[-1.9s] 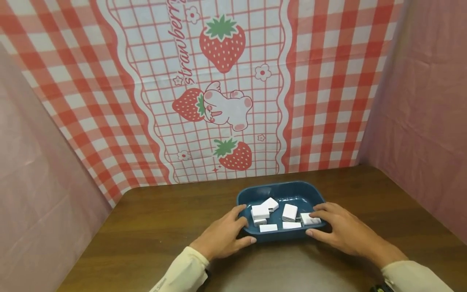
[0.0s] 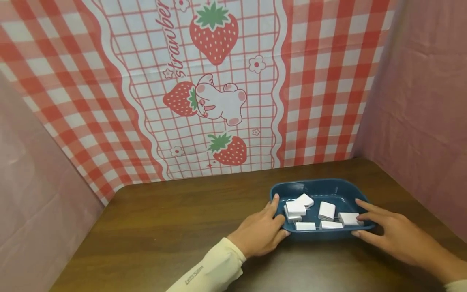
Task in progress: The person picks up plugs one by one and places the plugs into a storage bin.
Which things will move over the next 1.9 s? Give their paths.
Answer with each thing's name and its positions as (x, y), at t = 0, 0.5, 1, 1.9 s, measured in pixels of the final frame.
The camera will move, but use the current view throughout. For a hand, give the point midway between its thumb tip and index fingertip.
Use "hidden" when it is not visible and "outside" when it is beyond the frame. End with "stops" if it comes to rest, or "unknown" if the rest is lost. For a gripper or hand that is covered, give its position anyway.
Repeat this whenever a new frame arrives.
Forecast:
blue plastic storage bin with white plugs: (321, 209) (331, 198) (329, 184) (327, 177)
left hand: (289, 226) (300, 213) (302, 198) (305, 187)
right hand: (355, 224) (364, 213) (360, 196) (356, 186)

